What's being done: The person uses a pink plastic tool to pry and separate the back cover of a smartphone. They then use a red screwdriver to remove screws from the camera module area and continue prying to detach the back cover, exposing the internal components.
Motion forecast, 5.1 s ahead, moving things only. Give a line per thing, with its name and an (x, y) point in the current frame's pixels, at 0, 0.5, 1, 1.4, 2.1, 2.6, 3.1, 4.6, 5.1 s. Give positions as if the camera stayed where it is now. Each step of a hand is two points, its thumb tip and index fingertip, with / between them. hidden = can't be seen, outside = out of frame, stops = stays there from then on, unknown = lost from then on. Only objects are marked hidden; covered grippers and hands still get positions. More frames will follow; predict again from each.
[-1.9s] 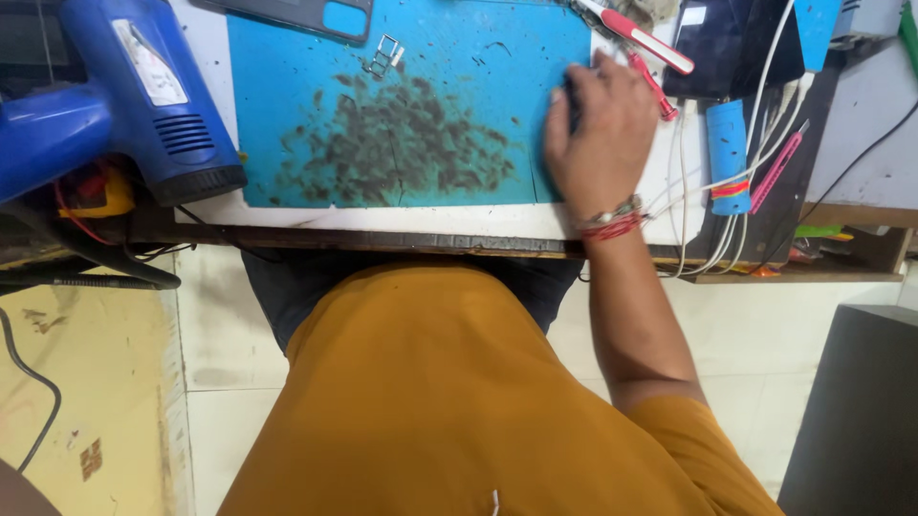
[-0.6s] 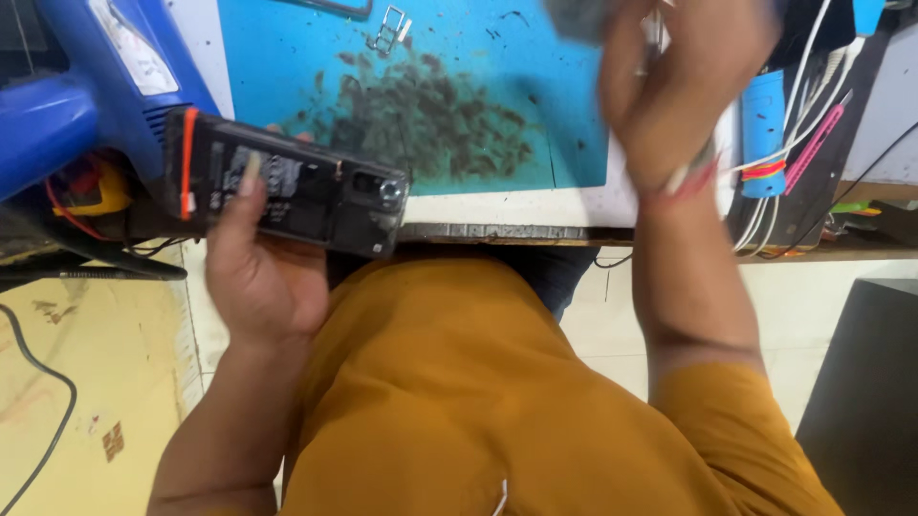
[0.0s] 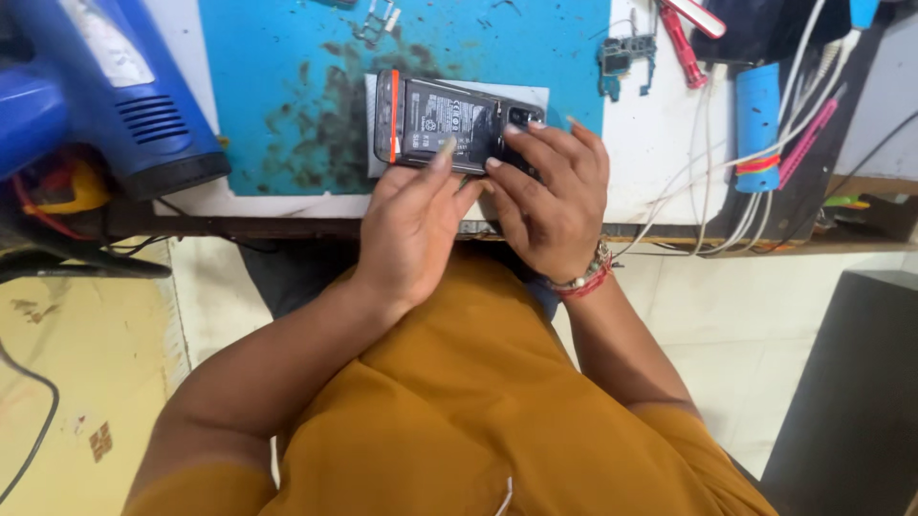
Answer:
black smartphone with exposed battery: (459, 126) (467, 134) (468, 135) (470, 136) (473, 141) (420, 128) (423, 131) (398, 126) (378, 132)
red precision screwdriver: (680, 46) (672, 33) (745, 57) (653, 53) (612, 87) (357, 4) (386, 16) (346, 85) (333, 85)
left hand: (433, 148)/(461, 139) (401, 197)/(372, 144) (453, 191)/(411, 62) (448, 197)/(424, 82) (445, 196)/(429, 88) (384, 153)/(332, 73) (366, 98)/(332, 66) (416, 176)/(302, 71) (416, 174)/(302, 72)
right hand: (487, 184)/(496, 158) (669, 86)/(689, 70) (741, 67)/(755, 61) (718, 50)/(690, 47) (582, 83)/(592, 60) outside (431, 1)/outside (386, 83)/(361, 38) (348, 98)/(363, 63)

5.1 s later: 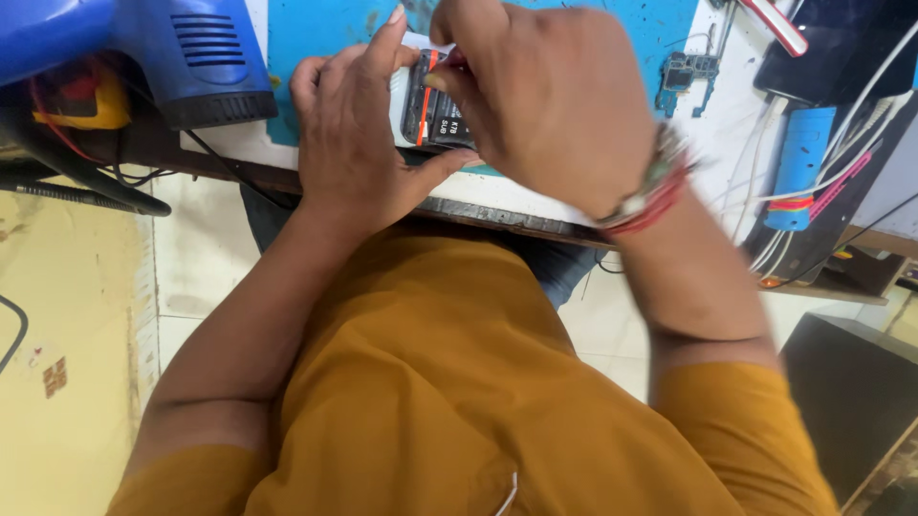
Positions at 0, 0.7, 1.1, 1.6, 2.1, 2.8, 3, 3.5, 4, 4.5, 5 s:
black smartphone with exposed battery: (452, 115) (447, 127) (443, 129) (483, 122) (484, 121) (484, 121) (484, 121) (475, 109) (458, 113) stops
red precision screwdriver: (455, 60) hidden hidden (471, 4) (484, 28) (503, 61) (499, 79) (483, 66) (478, 79) hidden hidden
left hand: (469, 164)/(388, 35) (469, 169)/(395, 37) (468, 168)/(394, 48) (468, 169)/(384, 34) (425, 108)/(366, 39) (425, 108)/(416, 94) (429, 108)/(420, 94) (471, 148)/(405, 34) stops
right hand: (438, 74)/(465, 39) (435, 74)/(468, 45) (429, 79)/(461, 41) (466, 23)/(482, 28) unknown

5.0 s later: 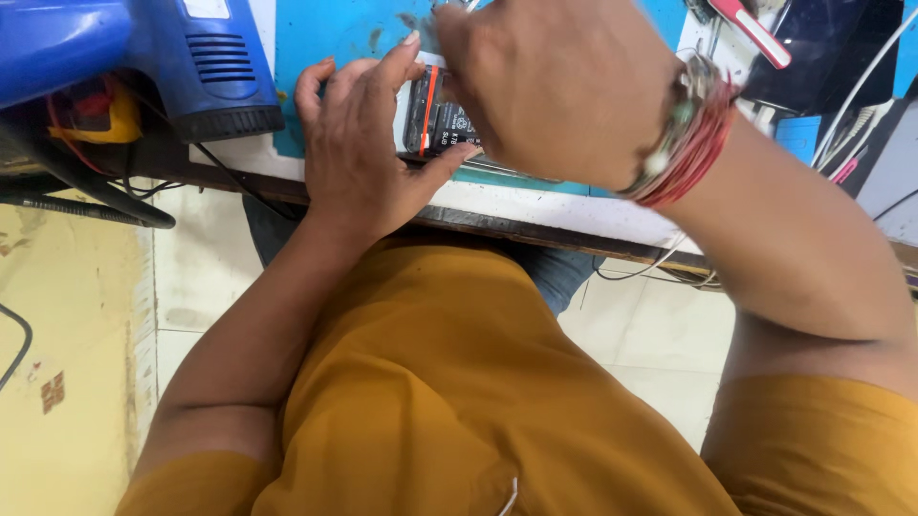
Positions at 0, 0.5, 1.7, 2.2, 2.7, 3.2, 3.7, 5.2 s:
black smartphone with exposed battery: (453, 120) (445, 118) (494, 122) (489, 127) (489, 127) (489, 127) (489, 127) (456, 119)
red precision screwdriver: hidden hidden (547, 4) (548, 50) (531, 89) (523, 96) (501, 101) hidden
left hand: (468, 153)/(405, 50) (467, 156)/(412, 50) (458, 130)/(411, 57) (444, 121)/(414, 71) (440, 120)/(430, 110) (436, 126)/(433, 108) (457, 135)/(436, 87) (480, 170)/(419, 49)
right hand: (465, 81)/(492, 61) (449, 81)/(492, 60) (522, 4)/outside (554, 50)/(586, 16) (535, 97)/(564, 49) (525, 106)/(552, 51) (489, 108)/(509, 46) (466, 130)/(496, 102)

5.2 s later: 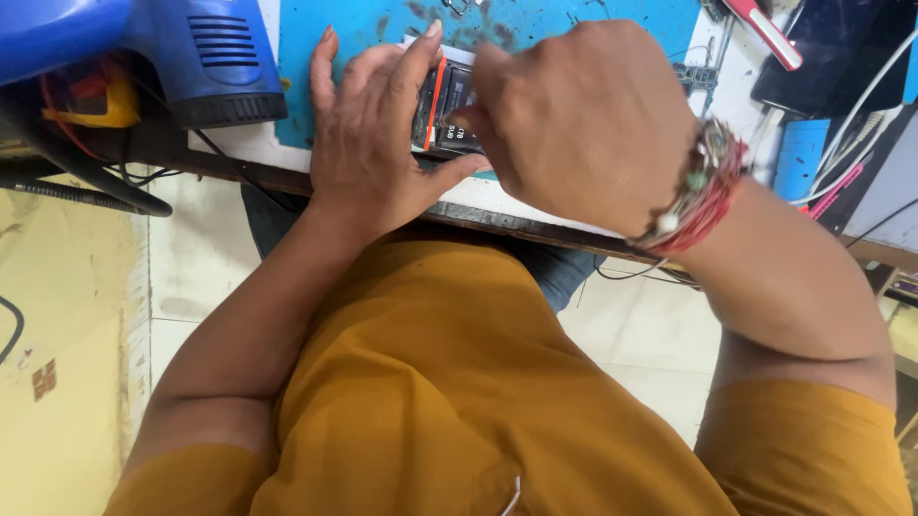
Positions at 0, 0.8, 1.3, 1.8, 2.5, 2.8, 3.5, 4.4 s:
black smartphone with exposed battery: (459, 112) (524, 119) (530, 119) (530, 119) (530, 119) (549, 101) (537, 91) (515, 88)
red precision screwdriver: hidden (625, 28) (586, 45) (554, 59) (532, 107) (506, 125) (487, 137) hidden
white foam pad: (453, 54) (521, 68) (541, 58) stops
left hand: (481, 166)/(422, 38) (487, 170)/(458, 32) (487, 129)/(452, 47) (462, 112)/(454, 85) (474, 133)/(465, 85) (495, 158)/(472, 31) (487, 154)/(471, 29) (479, 159)/(481, 31)
right hand: (469, 123)/(501, 95) (580, 35)/(602, 28) outside (577, 48)/(607, 10) (536, 117)/(557, 68) (514, 126)/(509, 91) (492, 151)/(528, 136) (492, 149)/(523, 133)

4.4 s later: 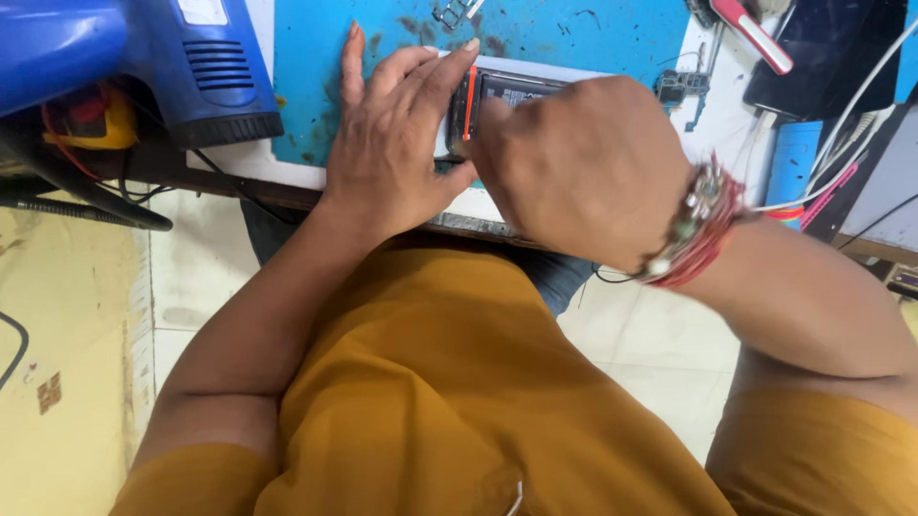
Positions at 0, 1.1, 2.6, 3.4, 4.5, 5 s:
black smartphone with exposed battery: (502, 97) (531, 123) (525, 124) (525, 124) (503, 127) (484, 115)
red precision screwdriver: hidden hidden (558, 94) (544, 104) (503, 105) (502, 115)
left hand: (473, 166)/(469, 43) (497, 170)/(465, 49) (451, 118)/(448, 112) (453, 121)/(448, 117) (494, 168)/(442, 37) (489, 166)/(445, 37)
right hand: (482, 158)/(512, 141) outside/(550, 19) (555, 99)/(591, 53) (543, 110)/(585, 52) (508, 105)/(508, 71) (479, 125)/(503, 109)

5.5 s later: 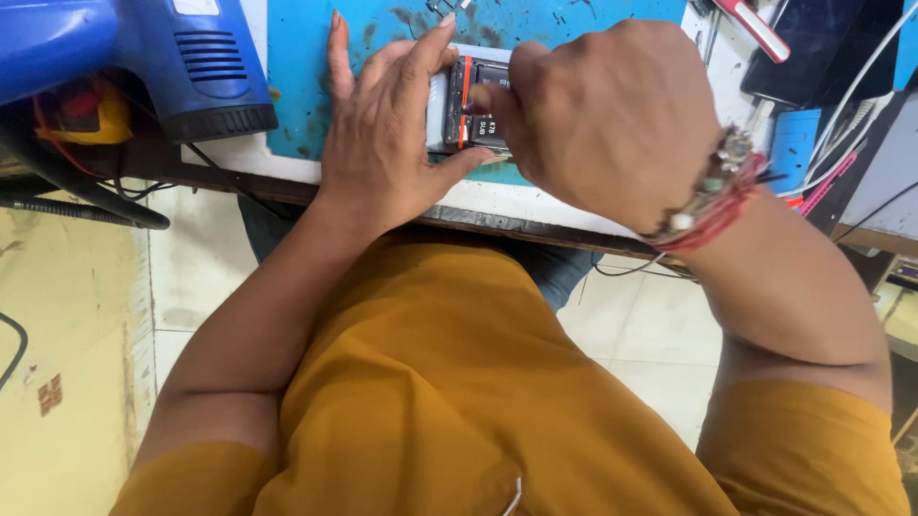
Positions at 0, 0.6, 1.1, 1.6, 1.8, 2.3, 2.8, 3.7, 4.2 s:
black smartphone with exposed battery: (485, 112) (482, 104) (482, 104) (482, 104) (482, 104) (482, 104) (482, 104) (541, 118) (546, 118)
red precision screwdriver: hidden hidden hidden hidden (522, 84) (537, 55) (553, 27) (632, 127) (621, 154)
dark gray phone back cover: hidden hidden outside outside (419, 3) (420, 6) (427, 14) stops
left hand: (494, 160)/(439, 27) (402, 59)/outside (393, 88)/(411, 11) (388, 79)/outside (399, 72)/outside (399, 79)/outside (465, 79)/(448, 55) (538, 167)/(544, 67) (524, 170)/(528, 62)
right hand: (484, 110)/(538, 98) (489, 110)/(534, 101) (491, 122)/(528, 111) (484, 113)/(537, 112) (490, 96)/(532, 93) outside (577, 22)/outside (622, 134)/(678, 85) (621, 155)/(648, 118)

